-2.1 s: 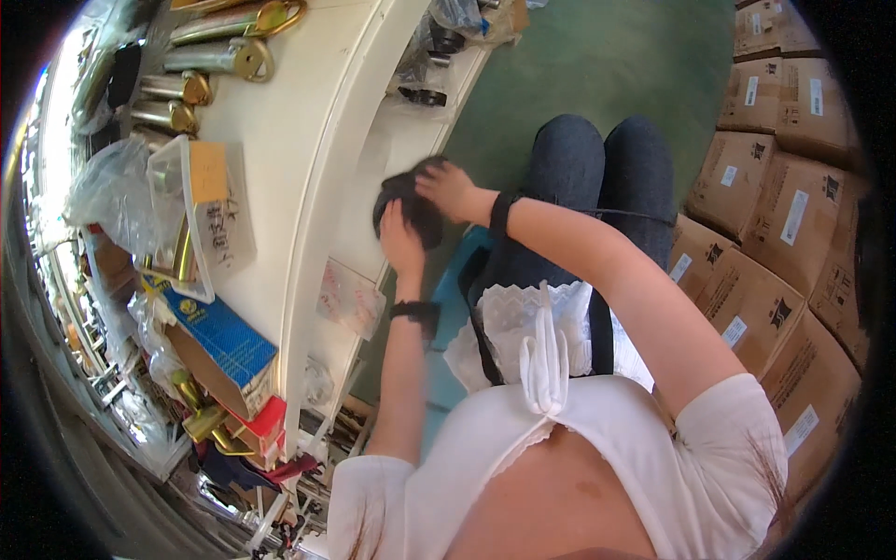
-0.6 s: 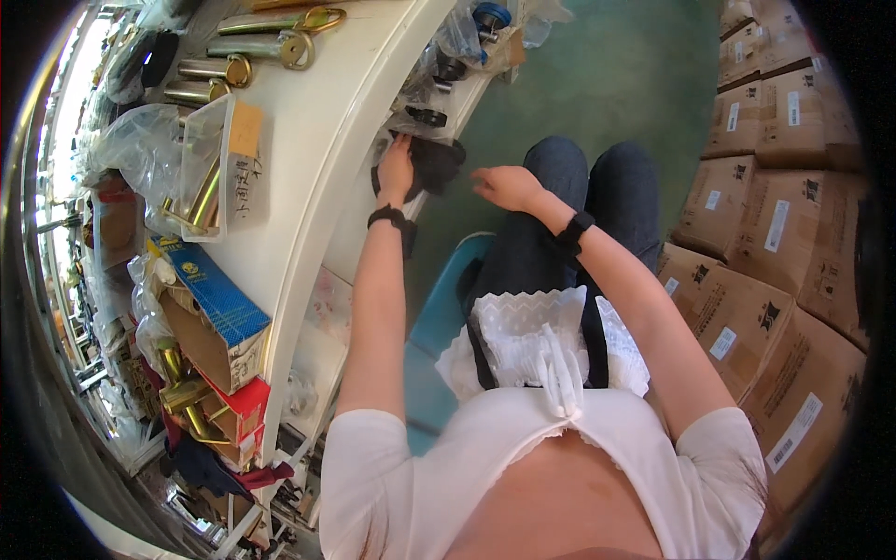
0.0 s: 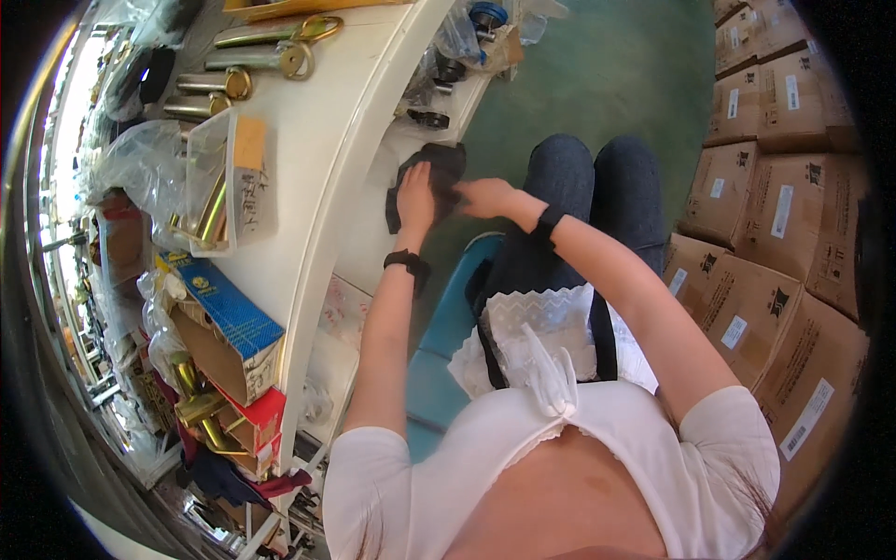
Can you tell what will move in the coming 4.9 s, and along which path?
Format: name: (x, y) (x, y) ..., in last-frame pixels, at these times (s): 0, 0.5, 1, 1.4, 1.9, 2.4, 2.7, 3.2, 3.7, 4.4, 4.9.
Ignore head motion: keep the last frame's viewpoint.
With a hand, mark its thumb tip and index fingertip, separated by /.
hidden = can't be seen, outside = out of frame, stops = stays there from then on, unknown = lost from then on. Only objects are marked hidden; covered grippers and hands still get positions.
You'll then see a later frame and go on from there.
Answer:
dark grey cleaning cloth: (430, 181) (441, 160) (419, 204) (423, 196) (438, 164) (429, 178) (444, 153) (434, 167) (414, 163) (420, 171) (411, 182)
left hand: (428, 186)/(428, 162) (442, 168)/(447, 148) (414, 224)/(417, 200) (421, 211)/(423, 187) (435, 172)/(435, 151) (428, 192)/(427, 169) (435, 161)/(434, 140) (434, 177)/(436, 156) (396, 161)/(389, 143) (416, 163)/(407, 147) (411, 203)/(404, 182)
right hand: (461, 212)/(454, 187) (473, 190)/(473, 170) (446, 148)/(456, 126) (454, 113)/(453, 111) (450, 103)/(449, 104) (450, 104)/(450, 109) (449, 103)/(447, 106) (451, 104)/(448, 105) (455, 115)/(452, 112) (447, 174)/(439, 149) (427, 197)/(413, 171)

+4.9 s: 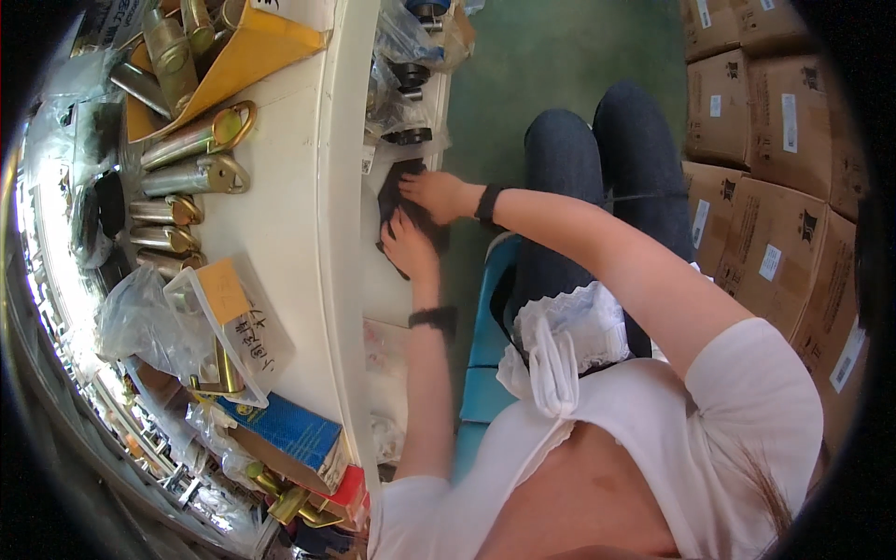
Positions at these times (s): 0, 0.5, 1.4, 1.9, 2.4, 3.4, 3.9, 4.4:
dark grey cleaning cloth: (406, 203) (403, 209) (413, 184) (415, 197) (414, 260) (402, 265) (435, 222) (421, 229)
left hand: (413, 223)/(399, 206) (421, 230)/(410, 215) (417, 193)/(400, 171) (425, 227)/(419, 202) (427, 286)/(408, 272) (431, 291)/(414, 279) (439, 247)/(423, 237) (441, 242)/(415, 243)
right hand: (427, 212)/(403, 190) (416, 207)/(404, 196) (451, 211)/(425, 194) (462, 190)/(444, 166) (466, 225)/(455, 208) (465, 226)/(449, 216) (461, 227)/(432, 205) (436, 209)/(419, 202)

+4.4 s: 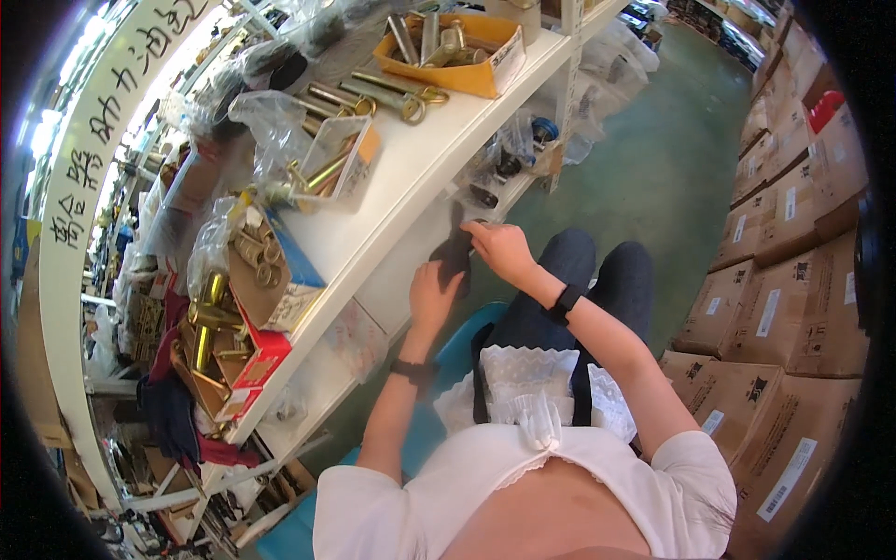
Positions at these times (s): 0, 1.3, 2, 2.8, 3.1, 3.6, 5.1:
dark grey cleaning cloth: (454, 253) (492, 164) (491, 150) (473, 154) (459, 157) (451, 201) (500, 197)
left hand: (457, 275)/(440, 264) (494, 201)/(480, 190) (514, 202)/(493, 189) (527, 219)/(499, 203) (524, 204)/(509, 196) (504, 246)/(500, 239) (498, 246)/(486, 241)
right hand: (473, 244)/(466, 231) (503, 163)/(481, 124) (477, 148)/(476, 113) (440, 148)/(446, 123) (432, 181)/(432, 151) (408, 173)/(398, 136) (498, 145)/(489, 118)

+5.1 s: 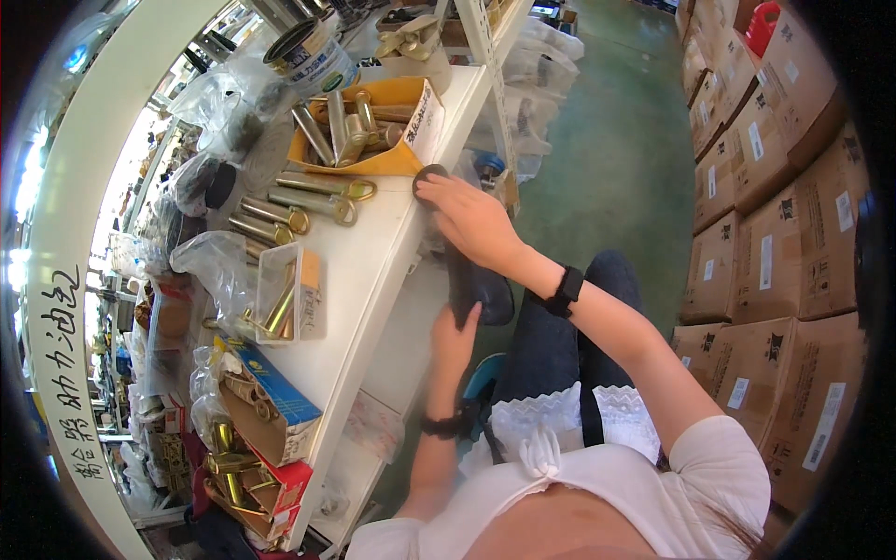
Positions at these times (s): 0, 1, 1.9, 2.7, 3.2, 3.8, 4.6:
dark grey cleaning cloth: (462, 263) (432, 284) (431, 141) (411, 90) (277, 212) (410, 96) (399, 78)
left hand: (475, 307)/(463, 303) (401, 311)/(382, 302) (391, 174)/(380, 155) (393, 137)/(398, 126) (338, 227)/(298, 225) (397, 147)/(395, 124) (418, 142)/(417, 125)
right hand: (443, 215)/(425, 189) (418, 222)/(411, 209) outside outside (128, 183)/(72, 174) outside outside

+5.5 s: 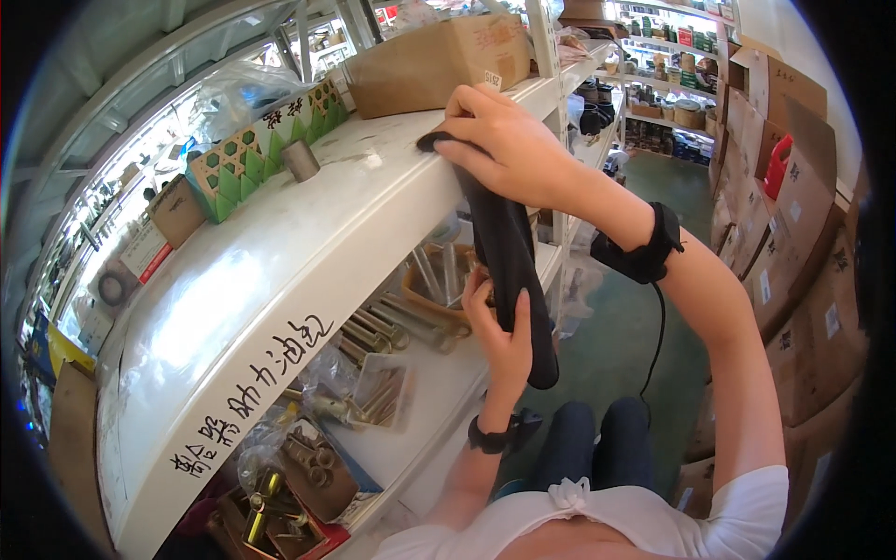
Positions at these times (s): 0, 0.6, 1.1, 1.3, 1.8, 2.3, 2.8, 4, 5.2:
dark grey cleaning cloth: (505, 252) (505, 237) (479, 288) (518, 240) (508, 246) (385, 382) (233, 376) (257, 370) (392, 264)
left hand: (517, 295)/(494, 279) (517, 290)/(495, 270) (490, 351)/(466, 330) (529, 301)/(507, 278) (494, 340)/(479, 313) (320, 474)/(304, 449) (121, 311)/(112, 249) (199, 414)/(136, 384) (382, 322)/(343, 282)
right hand: (450, 151)/(451, 144) (448, 145)/(456, 141) (422, 174)/(425, 162) (463, 133)/(463, 128) (471, 133)/(472, 128) (326, 289)/(362, 219) (304, 258)/(335, 177) (296, 279)/(297, 256) (475, 237)/(448, 201)

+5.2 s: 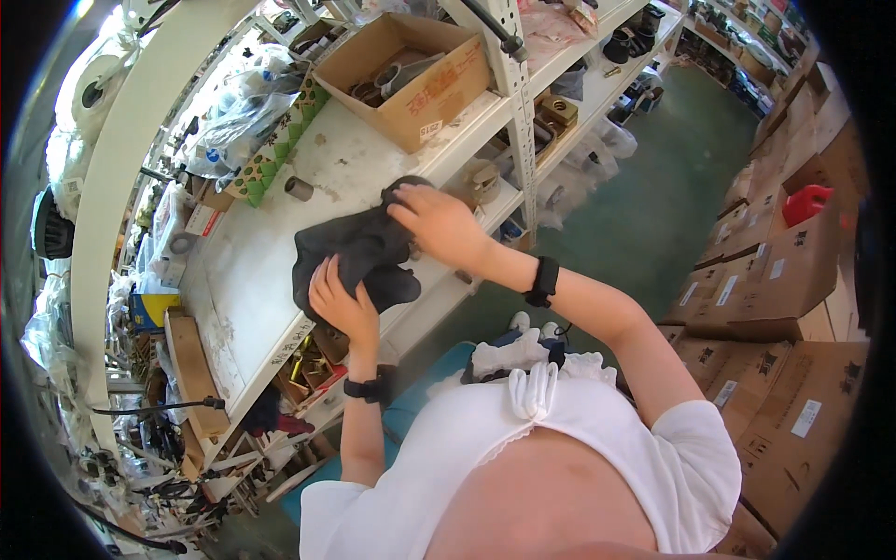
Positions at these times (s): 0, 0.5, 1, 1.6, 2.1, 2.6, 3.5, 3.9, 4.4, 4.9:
dark grey cleaning cloth: (358, 252) (418, 191) (407, 202) (416, 198) (494, 173) (580, 186) (509, 115) (536, 116) (578, 82) (641, 39)
left hand: (355, 278)/(334, 259) (416, 224)/(403, 201) (417, 226)/(401, 202) (427, 210)/(417, 193) (485, 200)/(494, 176) (550, 217)/(548, 208) (545, 158)/(531, 148) (562, 156)/(549, 143) (601, 122)/(592, 110) (637, 57)/(608, 39)
right hand: (412, 232)/(394, 212) (466, 167)/(450, 145) (465, 173)/(451, 151) (467, 190)/(455, 161) (542, 215)/(546, 194) (589, 187)/(587, 145) (521, 115)/(512, 98) (558, 120)/(545, 98) (602, 100)/(588, 70) (680, 67)/(671, 38)

